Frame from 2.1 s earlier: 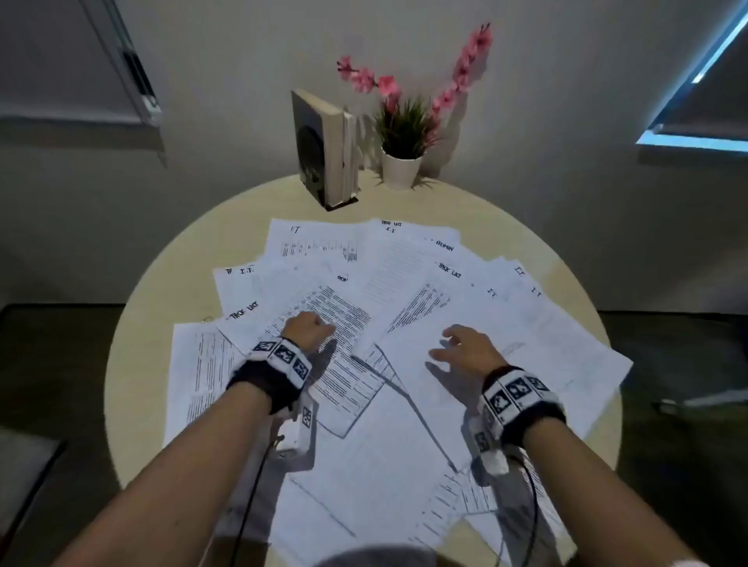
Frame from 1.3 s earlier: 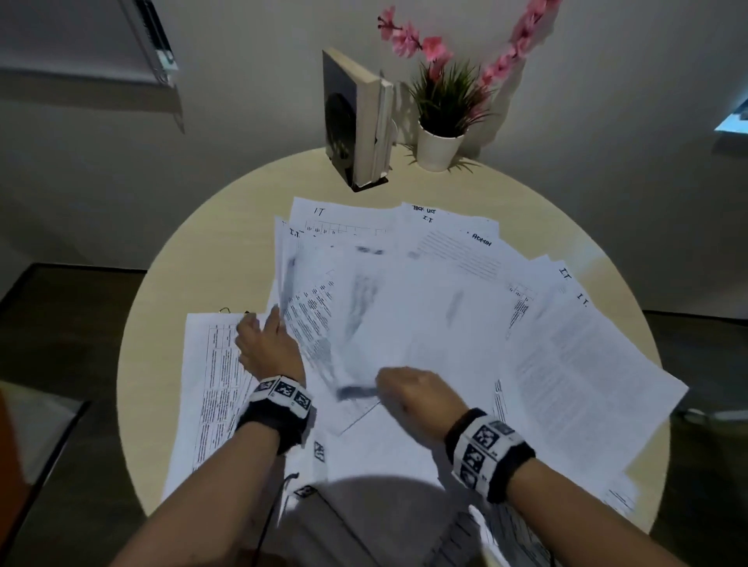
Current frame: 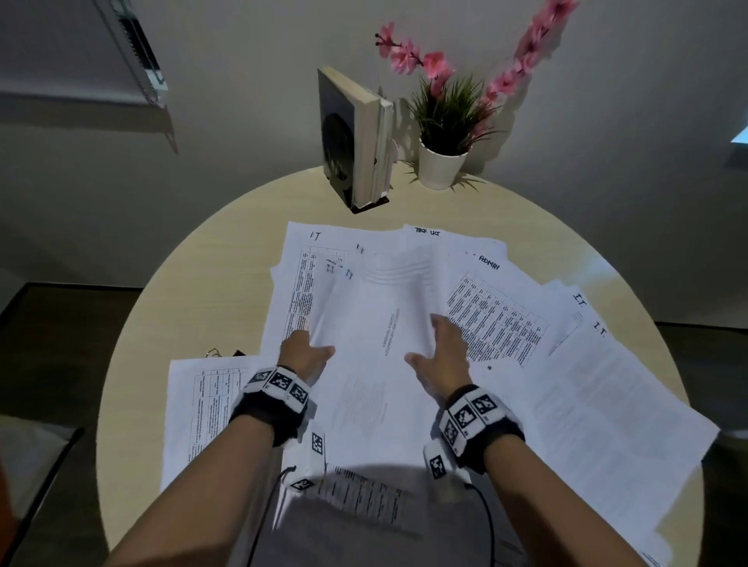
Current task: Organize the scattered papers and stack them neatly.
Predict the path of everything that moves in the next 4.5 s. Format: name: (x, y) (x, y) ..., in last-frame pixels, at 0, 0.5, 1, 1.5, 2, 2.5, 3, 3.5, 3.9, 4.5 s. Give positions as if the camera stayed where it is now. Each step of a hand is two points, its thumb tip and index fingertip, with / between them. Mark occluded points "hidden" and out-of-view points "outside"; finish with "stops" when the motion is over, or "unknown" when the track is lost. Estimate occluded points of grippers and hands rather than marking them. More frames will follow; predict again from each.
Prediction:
stack of white printed papers: (368, 374) (340, 181) (414, 343) (402, 295) (358, 532) (369, 474) (380, 477) (337, 524) (318, 360) (343, 436)
left hand: (334, 342)/(307, 341) (264, 179)/(263, 182) (359, 335)/(345, 279) (301, 356)/(278, 335) (257, 457)/(258, 447) (239, 471)/(218, 475) (256, 504)/(246, 501) (292, 507)/(267, 492) (223, 434)/(216, 397) (288, 424)/(272, 385)
right hand: (407, 355)/(434, 318) (431, 387)/(460, 355) (464, 336)/(502, 283) (490, 305)/(486, 320) (407, 483)/(423, 486) (448, 467)/(466, 447) (465, 464)/(472, 434) (389, 507)/(409, 463) (375, 457)/(398, 409) (408, 423)/(410, 409)

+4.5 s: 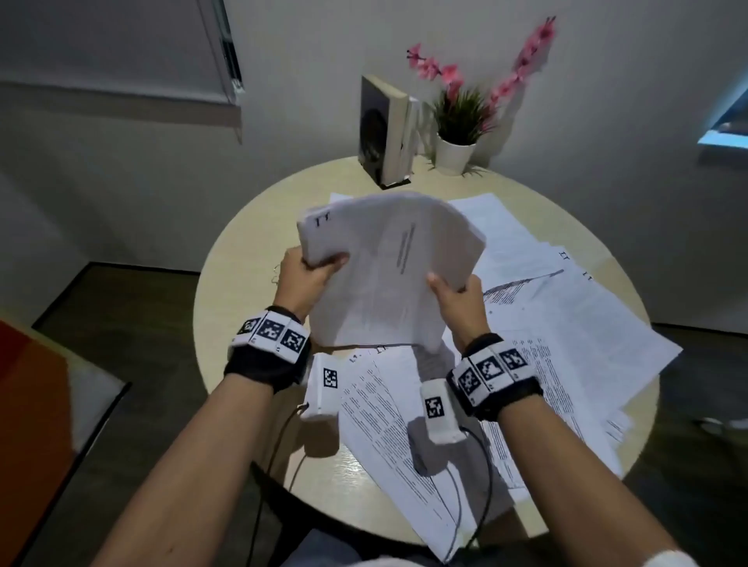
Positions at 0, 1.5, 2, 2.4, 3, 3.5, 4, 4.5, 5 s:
stack of white printed papers: (386, 271) (430, 350) (536, 280) (386, 372) (404, 251) (348, 290) (339, 375) stops
sheaf of white printed papers: (367, 243) (367, 243) (367, 243) (367, 243) (367, 243) (367, 243) (367, 243) (387, 232) (408, 98)
left hand: (353, 257)/(342, 239) (352, 369)/(342, 366) (327, 352)/(328, 355) (360, 330)/(347, 357) (350, 248)/(334, 221) (290, 251)/(295, 252) (289, 289)/(271, 273) (357, 242)/(338, 258) (364, 103)/(366, 111)
right hand: (427, 276)/(428, 268) (485, 353)/(480, 350) (542, 314)/(538, 316) (442, 362)/(443, 361) (440, 263)/(459, 239) (395, 284)/(401, 274) (412, 303)/(419, 294) (475, 274)/(477, 259) (411, 250)/(415, 256)

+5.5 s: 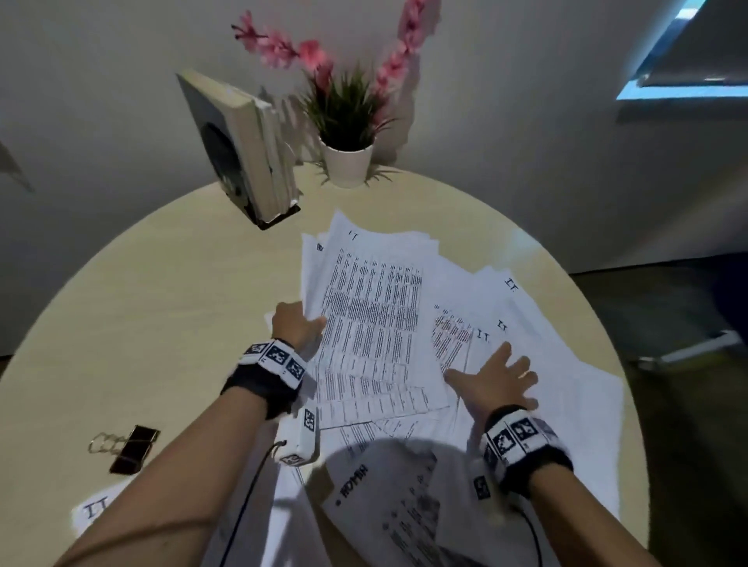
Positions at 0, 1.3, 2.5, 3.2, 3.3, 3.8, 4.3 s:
sheaf of white printed papers: (374, 321) (355, 270) (443, 320) (404, 178) (421, 139) (387, 254) (296, 277)
left hand: (327, 319)/(318, 326) (324, 312)/(316, 297) (327, 333)/(292, 322) (339, 224)/(345, 216) (342, 193)/(336, 197) (328, 241)/(316, 230) (199, 270)/(225, 270)
right hand: (445, 373)/(506, 345) (417, 309)/(414, 299) (516, 350)/(533, 354) (442, 242)/(448, 229) (465, 201)/(483, 190) (437, 259)/(441, 254) (381, 313)/(385, 295)

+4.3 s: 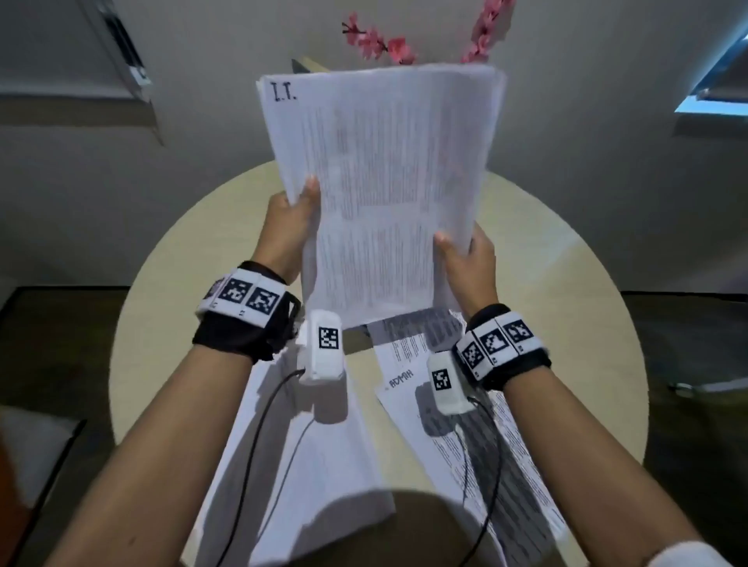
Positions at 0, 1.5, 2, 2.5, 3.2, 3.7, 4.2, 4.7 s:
stack of white printed papers: (304, 456) (304, 456) (304, 456) (365, 377) (403, 211) (398, 293) (400, 310) (382, 371)
printed sheet labeled ADMIN: (479, 462) (475, 295) (414, 270) (371, 385) hidden hidden hidden hidden
left hand: (321, 174)/(335, 179) (327, 365)/(276, 327) (318, 363)/(260, 340) (259, 351)/(243, 386) (310, 267)/(293, 241) (333, 288)/(330, 286) (373, 346)/(367, 341) (319, 335)/(325, 344)
right hand: (435, 233)/(439, 221) (517, 285)/(522, 284) (454, 255)/(457, 256) (421, 346)/(419, 357) (461, 273)/(490, 254) (463, 296)/(475, 293) (430, 352)/(428, 367) (449, 365)/(448, 363)

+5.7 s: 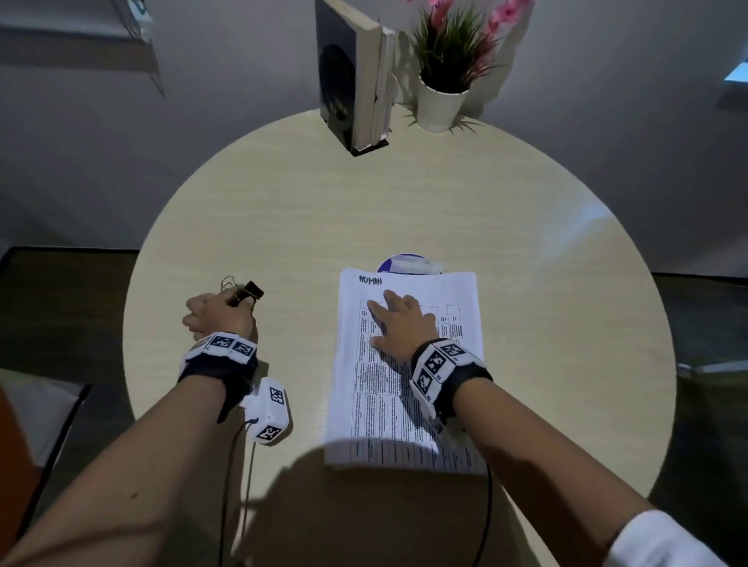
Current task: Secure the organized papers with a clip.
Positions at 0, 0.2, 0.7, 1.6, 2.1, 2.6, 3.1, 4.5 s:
stack of white printed papers: (406, 368) (406, 368) (406, 368) (412, 371) (410, 374) (419, 368) (416, 371) (443, 221)
black binder clip: (244, 293) (284, 285) (382, 282) (397, 265) (389, 275) (372, 269) (375, 267) (408, 133)
left hand: (248, 298)/(236, 294) (275, 280)/(276, 270) (380, 278)/(372, 266) (364, 288)/(367, 285) (362, 285)/(359, 270) (356, 280)/(349, 264) (364, 272)/(366, 273) (389, 205)/(390, 211)
right hand: (373, 337)/(371, 302) (373, 328)/(378, 321) (394, 271)/(389, 269) (408, 254)/(403, 243) (389, 259)/(388, 260) (370, 256)/(373, 249) (373, 249)/(372, 246) (484, 258)/(480, 253)

